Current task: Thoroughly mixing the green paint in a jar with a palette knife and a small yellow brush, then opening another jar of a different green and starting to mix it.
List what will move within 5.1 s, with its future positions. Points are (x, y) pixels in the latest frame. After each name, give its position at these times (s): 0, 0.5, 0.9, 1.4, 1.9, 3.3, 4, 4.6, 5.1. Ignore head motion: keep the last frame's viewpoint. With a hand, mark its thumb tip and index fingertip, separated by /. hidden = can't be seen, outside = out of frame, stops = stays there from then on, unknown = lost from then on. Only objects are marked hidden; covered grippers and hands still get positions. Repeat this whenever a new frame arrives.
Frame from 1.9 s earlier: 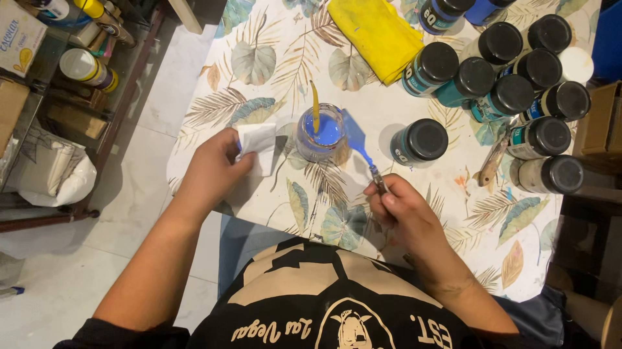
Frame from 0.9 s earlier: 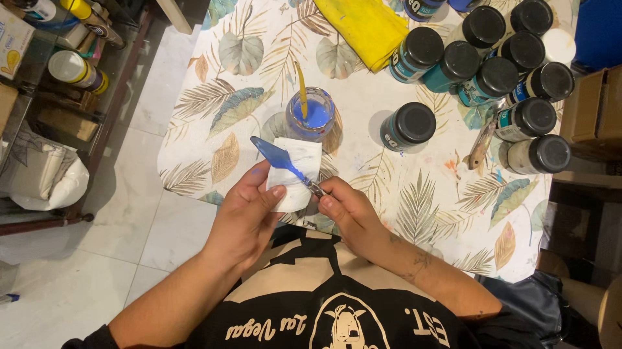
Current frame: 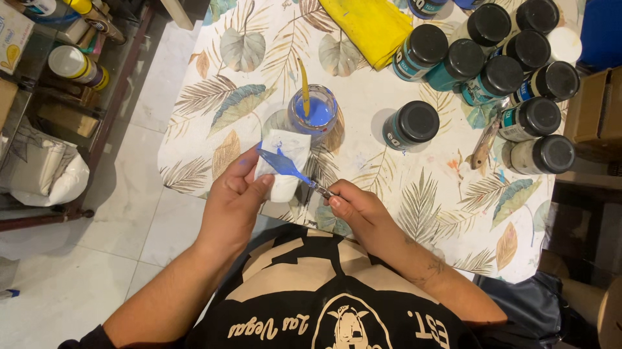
folded white paper towel: (282, 166) (272, 157) (297, 181) (292, 178) (281, 170) (262, 145) (282, 161) (258, 166) (268, 159)
metal palette knife: (311, 183) (344, 174) (307, 168) (304, 169) (306, 168) (331, 174) (310, 180) (329, 197) (296, 181)
left hand: (271, 175)/(269, 143) (261, 168)/(262, 136) (279, 189)/(288, 154) (272, 193)/(279, 164) (267, 181)/(275, 150) (252, 165)/(251, 129) (270, 178)/(272, 143) (245, 185)/(251, 148) (263, 184)/(250, 143)
right hand: (335, 197)/(326, 210) (362, 196)/(352, 194) (338, 183)/(330, 163) (332, 187)/(328, 168) (331, 187)/(328, 170) (358, 199)/(348, 189) (337, 199)/(336, 182) (362, 208)/(356, 190) (322, 186)/(304, 197)

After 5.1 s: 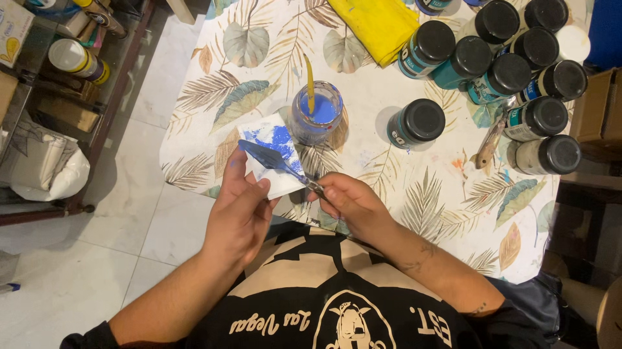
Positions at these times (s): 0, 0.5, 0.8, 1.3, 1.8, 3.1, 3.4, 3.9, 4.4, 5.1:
folded white paper towel: (272, 156) (275, 158) (259, 149) (256, 144) (248, 140) (251, 138) (264, 143) (243, 134) (264, 140) (238, 128)
metal palette knife: (301, 178) (302, 179) (305, 179) (304, 173) (327, 177) (331, 176) (303, 176) (334, 178) (305, 172) (346, 176)
left hand: (268, 181)/(254, 140) (267, 186)/(255, 145) (254, 177)/(235, 134) (252, 176)/(229, 133) (247, 172)/(221, 131) (256, 176)/(222, 131) (267, 181)/(234, 135) (252, 179)/(212, 135) (265, 181)/(233, 131) (248, 168)/(208, 120)
right hand: (328, 184)/(309, 195) (326, 186)/(314, 200) (334, 190)/(325, 205) (328, 190)/(327, 178) (350, 185)/(355, 177) (358, 195)/(349, 176) (328, 198)/(322, 190) (359, 193)/(352, 180) (334, 189)/(318, 176) (360, 196)/(354, 177)

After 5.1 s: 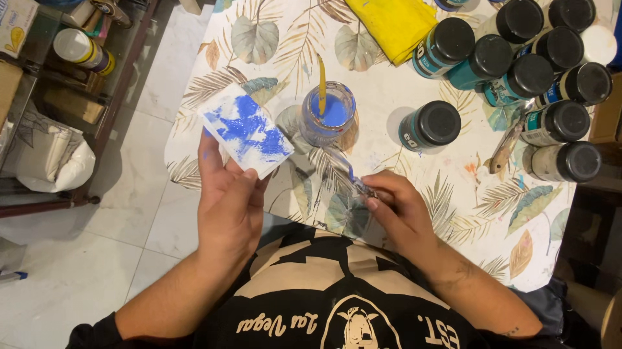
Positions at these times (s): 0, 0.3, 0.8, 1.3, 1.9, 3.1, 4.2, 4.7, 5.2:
folded white paper towel: (246, 130) (262, 139) (270, 143) (256, 137) (284, 147) (254, 130) (264, 134) (208, 117) (268, 141)
metal palette knife: (356, 180) (330, 177) (314, 185) (335, 190) (309, 181) (320, 190) (311, 186) (322, 198) (313, 182)
left hand: (256, 172)/(215, 120) (270, 183)/(229, 134) (273, 189)/(239, 135) (266, 178)/(226, 128) (286, 192)/(257, 138) (260, 178)/(223, 134) (273, 166)/(261, 131) (225, 144)/(213, 112) (273, 176)/(269, 141)
right hand: (370, 202)/(365, 182) (359, 200)/(339, 187) (342, 205)/(327, 191) (364, 211)/(349, 193) (333, 198)/(340, 196) (350, 208)/(341, 193) (338, 207)/(334, 188) (348, 220)/(346, 201) (331, 203)/(332, 189)

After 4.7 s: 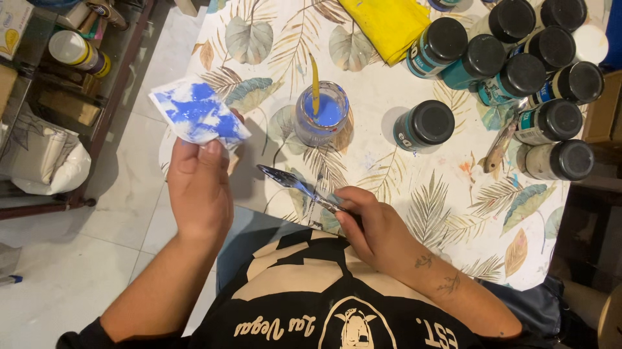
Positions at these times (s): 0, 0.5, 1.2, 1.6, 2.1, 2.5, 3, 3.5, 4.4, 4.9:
folded white paper towel: (199, 114) (260, 139) (270, 143) (237, 132) (265, 145) (283, 150) (287, 154) (291, 150) (283, 147) (273, 143)
metal palette knife: (315, 196) (306, 180) (294, 176) (299, 179) (306, 171) (300, 177) (295, 182) (302, 181) (300, 179) (321, 177)
left hand: (217, 142)/(204, 110) (266, 174)/(262, 138) (277, 165)/(275, 141) (241, 153)/(243, 140) (262, 164)/(269, 141) (283, 177)/(289, 150) (282, 173)/(290, 150) (293, 182)/(303, 160) (286, 175)/(285, 150) (277, 169)/(276, 143)
right hand: (341, 218)/(339, 198) (324, 200)/(324, 186) (316, 196)/(309, 188) (321, 201)/(316, 193) (338, 195)/(328, 182) (329, 192)/(324, 182) (319, 203)/(319, 193) (328, 191)/(318, 184) (331, 194)/(319, 188) (349, 199)/(331, 186)

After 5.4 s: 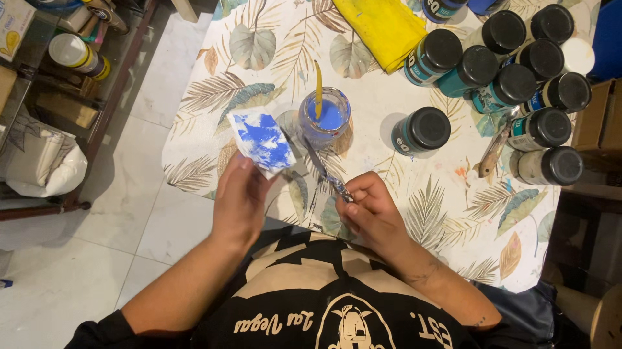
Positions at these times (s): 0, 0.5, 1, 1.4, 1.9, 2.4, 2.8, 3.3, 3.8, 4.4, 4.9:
folded white paper towel: (261, 141) (242, 115) (227, 102) stops
metal palette knife: (332, 180) (361, 166) (365, 170) (392, 162) (454, 161) (460, 145) (438, 154) (430, 165) (410, 146) (404, 166) (400, 170)
teal green paint jar: (417, 133) (417, 133) (417, 133) (417, 133) (417, 133) (412, 156) (392, 178) (378, 181) (397, 171) (391, 183) (394, 178)
black jar lid with teal inside: (430, 128) (430, 128) (430, 128) (430, 128) (430, 128) (430, 152) (424, 176) (411, 181) (415, 166) (413, 181) (413, 176)
left hand: (246, 168)/(258, 146) (241, 112)/(236, 122) (186, 92)/(189, 85) (281, 189)/(302, 175) (426, 162)/(420, 105) (425, 179)/(420, 128) (406, 206)/(397, 154) (379, 167)/(381, 162) (398, 201)/(404, 147) (402, 209)/(408, 164) (406, 199)/(414, 154)
right hand: (350, 207)/(349, 191) (371, 192)/(373, 177) (378, 193)/(378, 184) (402, 188)/(389, 179) (452, 188)/(444, 180) (419, 170)/(465, 142) (408, 181)/(426, 156) (402, 185)/(415, 162) (397, 171)/(432, 146) (388, 206)/(418, 158) (400, 199)/(419, 153)

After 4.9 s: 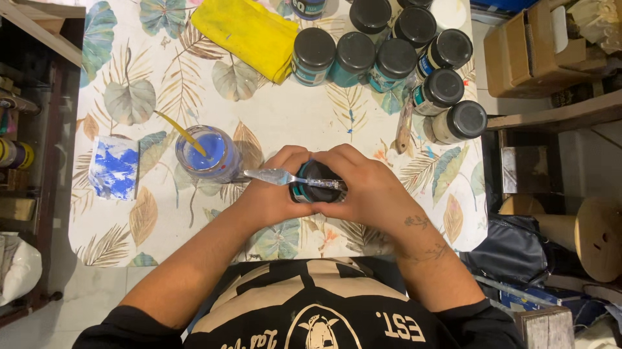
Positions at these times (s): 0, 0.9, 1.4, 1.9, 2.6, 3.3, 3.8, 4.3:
metal palette knife: (302, 181) (297, 183) (314, 160) (374, 123) (370, 129) (375, 137) (369, 124) (380, 109)
teal green paint jar: (312, 185) (310, 189) (307, 184) (303, 177) (305, 173) (304, 172) (309, 176) (302, 179)
black jar lid with teal inside: (320, 181) (319, 184) (323, 178) (350, 160) (337, 155) (337, 155) (337, 155) (336, 180)
left hand: (321, 205)/(316, 158) (320, 215)/(314, 165) (321, 210)/(310, 158) (312, 194)/(298, 150) (314, 197)/(300, 152) (314, 195)/(297, 151) (318, 203)/(303, 155) (275, 221)/(272, 153)
right hand: (313, 209)/(313, 159) (323, 215)/(300, 165) (314, 209)/(307, 150) (357, 188)/(349, 133) (352, 166)/(358, 134) (385, 163)/(391, 146) (339, 184)/(355, 136) (329, 218)/(345, 146)

